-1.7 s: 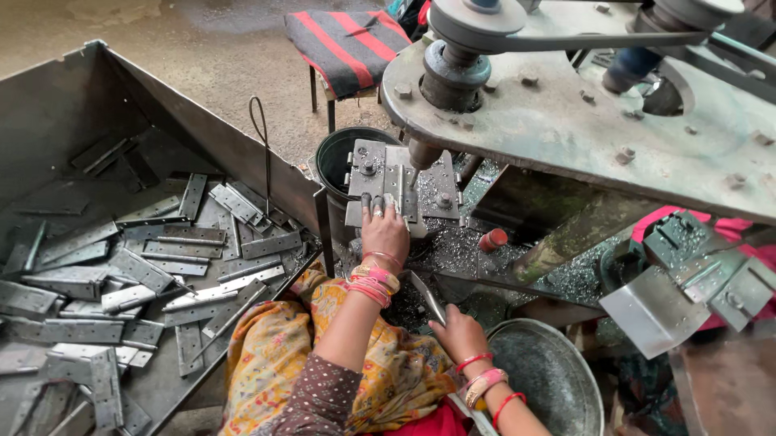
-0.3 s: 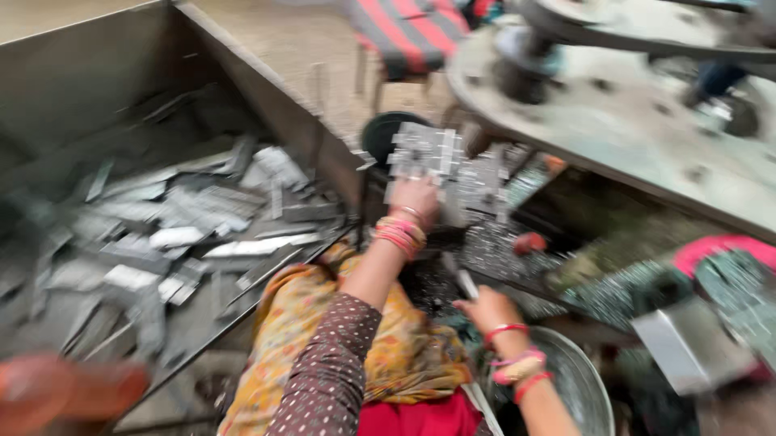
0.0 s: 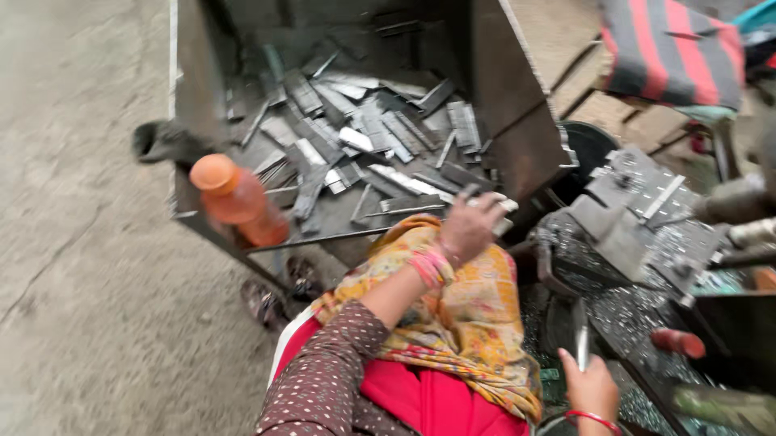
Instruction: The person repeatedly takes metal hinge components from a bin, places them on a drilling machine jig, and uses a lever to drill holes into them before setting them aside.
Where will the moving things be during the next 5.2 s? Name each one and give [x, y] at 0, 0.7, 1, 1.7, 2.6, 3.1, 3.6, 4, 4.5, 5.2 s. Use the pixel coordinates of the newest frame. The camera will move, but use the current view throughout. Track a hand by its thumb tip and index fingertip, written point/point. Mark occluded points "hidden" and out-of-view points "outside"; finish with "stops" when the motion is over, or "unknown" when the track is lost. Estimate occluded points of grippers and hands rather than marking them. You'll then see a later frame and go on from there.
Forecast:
metal drill feed lever: [581, 339] [598, 327] [597, 328] [580, 326] [592, 323] [558, 334] [576, 334] [587, 323] stops
steel hinge 2: [310, 191] [310, 182] [349, 188] [673, 236] [654, 238] [653, 238] [655, 231] [652, 232] [664, 222] [679, 208]
left hand: [493, 222]/[506, 206] [309, 199]/[306, 182] [333, 206]/[337, 194] [580, 233]/[602, 205] [592, 259]/[595, 243] [593, 259]/[594, 247] [604, 247]/[602, 230] [597, 253]/[592, 239] [601, 248]/[593, 238] [615, 239]/[609, 230]
right hand: [560, 349]/[581, 367] [588, 344]/[610, 371] [579, 341]/[598, 361] [557, 336]/[577, 353] [564, 332]/[585, 351] [540, 350]/[559, 366] [557, 338]/[572, 359] [561, 337]/[580, 354] stops

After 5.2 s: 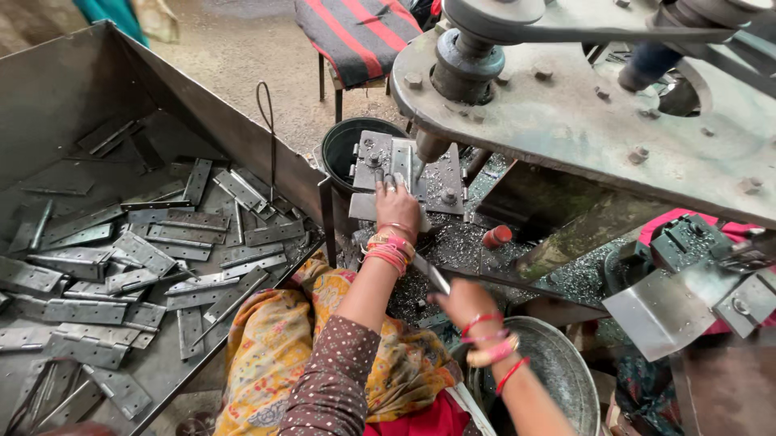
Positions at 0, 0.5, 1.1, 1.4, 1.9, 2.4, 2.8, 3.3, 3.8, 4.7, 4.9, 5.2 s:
metal drill feed lever: [434, 276] [438, 272] [436, 274] [436, 274] [436, 274] [436, 274] [430, 288] [432, 292] [433, 294] [444, 279] [449, 279] [463, 275]
steel hinge 2: [407, 165] [406, 161] [408, 195] [421, 232] [390, 193] [404, 197] [404, 199] [405, 184] [407, 168] [411, 159] stops
left hand: [408, 202]/[403, 197] [403, 190]/[399, 185] [403, 240]/[398, 233] [413, 251]/[412, 240] [402, 210]/[401, 193] [411, 223]/[401, 215] [405, 224]/[398, 218] [403, 224]/[397, 214] [409, 209]/[403, 196] [325, 235]/[324, 222] [223, 270]/[214, 257] [164, 276]/[153, 255]
right hand: [430, 301]/[452, 300] [433, 294]/[458, 298] [440, 264]/[462, 252] [447, 259]/[472, 246] [447, 261]/[471, 249] [437, 282]/[459, 267] [431, 312]/[453, 300] [431, 322]/[451, 315] [430, 318]/[451, 314] [451, 294]/[471, 301] [458, 296]/[478, 298] [470, 294]/[491, 294]

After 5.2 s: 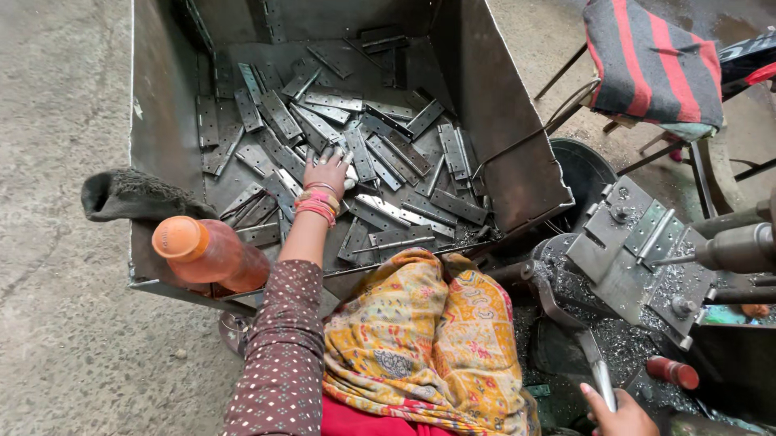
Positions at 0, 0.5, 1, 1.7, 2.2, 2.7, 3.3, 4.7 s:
metal drill feed lever: [598, 367] [595, 360] [588, 359] [582, 357] [579, 358] [576, 361] [582, 347] [584, 350]
steel hinge 3: [343, 170] [347, 204] [453, 207] [641, 271] [634, 288] [654, 297] [638, 282] [652, 261]
left hand: [345, 172]/[349, 151] [347, 225]/[339, 204] [418, 217]/[416, 198] [574, 274]/[577, 250] [574, 314]/[586, 267] [577, 326]/[599, 314] [585, 294]/[585, 276] [603, 274]/[601, 254]
right hand: [585, 386]/[600, 400] [582, 381]/[593, 394] [568, 370]/[585, 387] [558, 366]/[575, 382] [554, 367]/[571, 382] [550, 367]/[569, 383] [556, 362]/[572, 377] [557, 366]/[576, 383]

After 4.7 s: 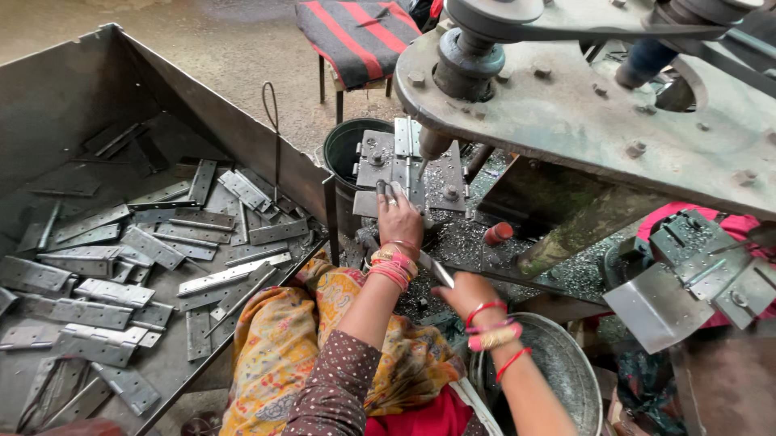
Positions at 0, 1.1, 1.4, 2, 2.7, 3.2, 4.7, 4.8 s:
metal drill feed lever: [439, 271] [439, 271] [431, 289] [445, 271] [445, 271] [431, 294] [438, 273] [437, 277]
steel hinge 3: [407, 184] [407, 162] [406, 157] [427, 228] [395, 200] [406, 199] [407, 165] [409, 159]
left hand: [408, 210]/[399, 197] [402, 195]/[399, 192] [398, 192]/[397, 192] [417, 247]/[417, 235] [406, 230]/[378, 214] [408, 218]/[399, 211] [404, 200]/[401, 200] [406, 193]/[401, 188]
right hand: [434, 297]/[457, 298] [434, 293]/[456, 296] [427, 318]/[447, 317] [452, 248]/[479, 237] [452, 258]/[476, 244] [427, 315]/[449, 301] [432, 298]/[457, 293] [432, 304]/[456, 299]

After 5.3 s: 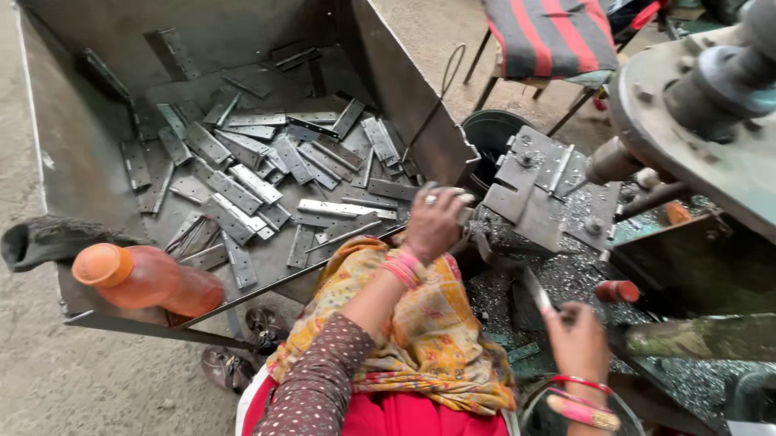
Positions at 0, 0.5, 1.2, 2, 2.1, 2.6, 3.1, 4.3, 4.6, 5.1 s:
metal drill feed lever: [537, 292] [544, 290] [544, 290] [544, 290] [544, 290] [540, 299] [533, 298] [536, 300] [524, 309] [570, 306]
steel hinge 4: [392, 190] [396, 188] [406, 172] [526, 218] [531, 229] [544, 209] [543, 212] [557, 176] [563, 170] [564, 250]
left hand: [464, 213]/[466, 200] [398, 189]/[401, 186] [382, 191]/[391, 168] [509, 250]/[510, 203] [532, 268]/[515, 233] [529, 229]/[527, 219] [530, 245]/[523, 230] [531, 208]/[530, 203] [536, 201]/[532, 197] [534, 266]/[542, 251]
right hand: [547, 309]/[566, 311] [568, 288]/[592, 288] [561, 293]/[587, 291] [557, 297]/[584, 290] [558, 297]/[584, 290] [528, 314]/[557, 305] [521, 321]/[543, 321] [515, 325]/[540, 332] [503, 334]/[526, 340] [582, 288]/[616, 288]

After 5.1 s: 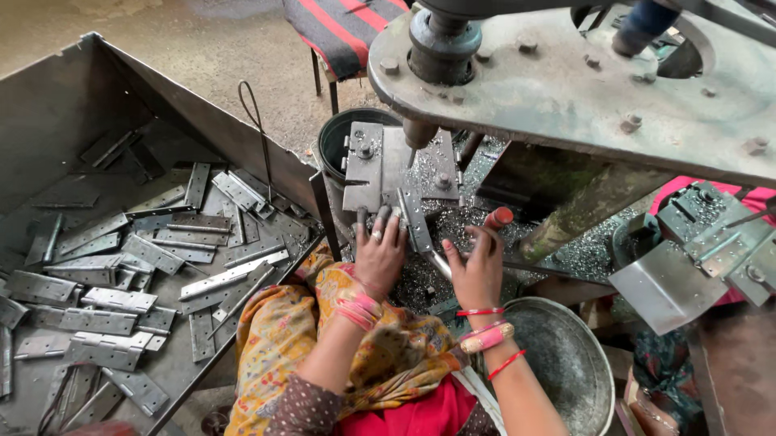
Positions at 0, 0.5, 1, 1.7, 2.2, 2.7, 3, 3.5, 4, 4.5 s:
metal drill feed lever: [441, 265] [441, 265] [441, 265] [432, 268] [430, 277] [428, 283] [429, 279] [425, 266] [422, 264] [420, 262]
steel hinge 4: [413, 220] [370, 190] [395, 200] [394, 186] [393, 185] [393, 167] [393, 155] stops
left hand: [403, 244]/[404, 229] [400, 198]/[400, 190] [397, 223]/[390, 212] [397, 214]/[388, 200] [393, 218]/[388, 204] [392, 208]/[390, 198] [389, 193]/[385, 185] [311, 242]/[311, 230] [219, 300]/[229, 269] [214, 312]/[204, 292]
right hand: [444, 245]/[469, 231] [447, 249]/[471, 237] [435, 254]/[458, 243] [434, 294]/[453, 282] [430, 301]/[452, 289] [424, 308]/[447, 300] [425, 304]/[450, 298] [441, 281]/[459, 278] [445, 274]/[461, 270] [442, 274]/[457, 270]

